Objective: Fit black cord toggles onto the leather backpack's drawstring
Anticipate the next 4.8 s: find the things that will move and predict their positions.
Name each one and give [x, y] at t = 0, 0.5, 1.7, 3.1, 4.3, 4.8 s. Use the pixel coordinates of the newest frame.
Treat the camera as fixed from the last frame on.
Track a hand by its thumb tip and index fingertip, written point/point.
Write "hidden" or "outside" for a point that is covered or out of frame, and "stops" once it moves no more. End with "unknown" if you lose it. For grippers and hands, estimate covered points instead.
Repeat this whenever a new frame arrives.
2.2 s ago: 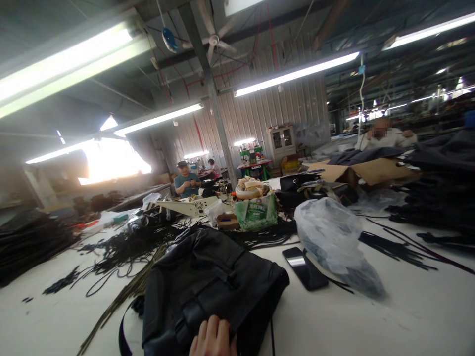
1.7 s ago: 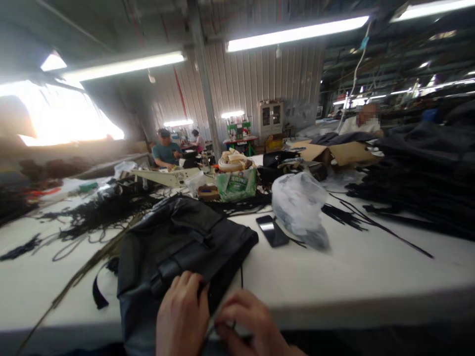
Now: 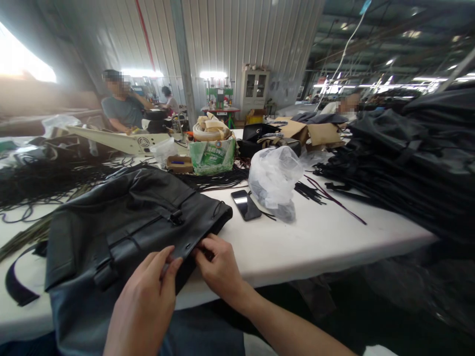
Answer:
black leather backpack: [130, 242] [137, 232] [142, 238] [154, 226] stops
black drawstring cord: [202, 252] [207, 266] [188, 245] [141, 225] [153, 239] [150, 245]
left hand: [177, 259]/[176, 249] [180, 245]/[180, 247] [181, 245]/[181, 248] [110, 209]/[117, 214] [155, 222]/[151, 219] [152, 229]/[157, 221]
right hand: [195, 251]/[191, 256] [200, 247]/[199, 249] [193, 245]/[189, 246] [159, 215]/[159, 227] [155, 256]/[161, 275] [158, 261]/[157, 280]

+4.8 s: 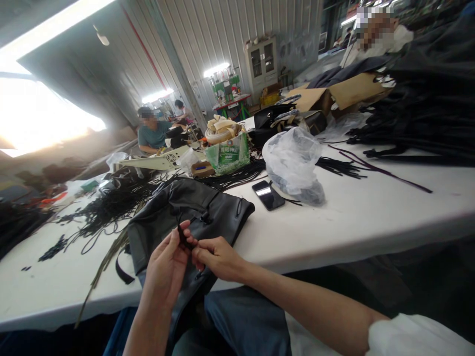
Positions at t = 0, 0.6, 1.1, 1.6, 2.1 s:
black drawstring cord: [186, 242] [184, 243] [182, 244] [179, 240] [177, 236]
left hand: [182, 231]/[187, 224] [179, 235]/[184, 226] [155, 225]/[157, 226] unknown
right hand: [194, 253]/[196, 267] [192, 251]/[192, 265] [195, 295]/[191, 264] [216, 265]/[216, 262] [203, 248]/[195, 224]

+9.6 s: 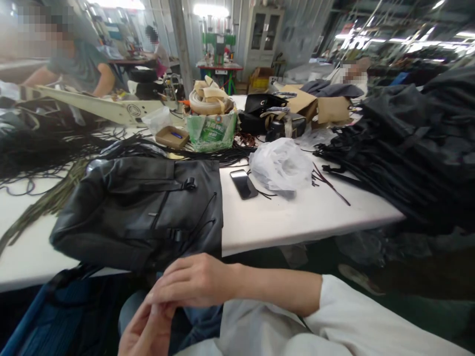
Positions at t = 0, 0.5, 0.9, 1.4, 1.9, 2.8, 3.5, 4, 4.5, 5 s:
black drawstring cord: [199, 225] [197, 231] [192, 203] [182, 226] [194, 198] [196, 190] [201, 195] [205, 183] [211, 185] [198, 207]
small black cord toggle: hidden [139, 296] [139, 295] [184, 253] [188, 218] [191, 204] stops
left hand: [158, 301]/[163, 289] [124, 313]/[142, 280] [130, 311]/[143, 279] [188, 262]/[179, 243] [187, 217]/[193, 215] [188, 202]/[195, 206] [193, 203]/[194, 207] stops
right hand: [164, 312]/[147, 303] [197, 229]/[194, 227] [193, 201]/[186, 189] [191, 248]/[176, 244] [196, 211]/[190, 214] [199, 201]/[192, 203] [197, 201]/[191, 196] [208, 183]/[204, 186] [210, 190]/[207, 189] [199, 206]/[193, 205]

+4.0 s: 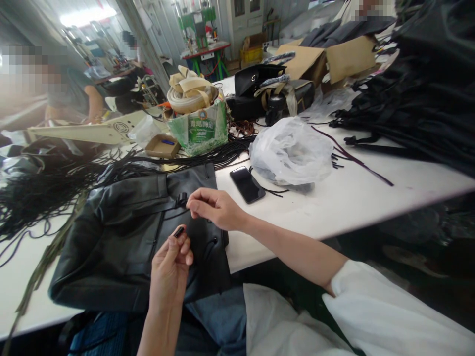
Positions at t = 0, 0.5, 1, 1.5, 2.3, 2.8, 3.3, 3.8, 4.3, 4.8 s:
black drawstring cord: [186, 208] [194, 208] [189, 231] [188, 231] [188, 237] [188, 239] [189, 240] [189, 232] [193, 237] [194, 232]
left hand: [176, 235]/[184, 229] [174, 235]/[181, 228] [176, 236]/[183, 231] [179, 237]/[186, 235] [180, 241]/[184, 232] [181, 241]/[185, 231] stops
right hand: [187, 208]/[186, 209] [192, 215]/[191, 212] [191, 230]/[184, 229] [186, 231]/[185, 229] [185, 232]/[191, 230] [185, 234]/[191, 233] [182, 234]/[191, 233] [183, 238]/[182, 235] [187, 237]/[188, 239] [189, 238]/[189, 240]

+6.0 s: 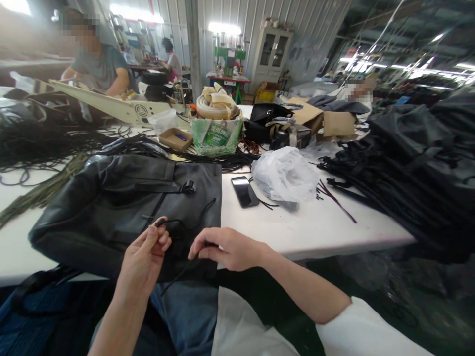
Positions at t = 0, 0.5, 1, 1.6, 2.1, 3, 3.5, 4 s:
black drawstring cord: [186, 259] [191, 241] [196, 226] [188, 224] [186, 230] [181, 234] stops
small black cord toggle: [159, 223] [167, 222] [175, 220] [170, 225] [172, 226] stops

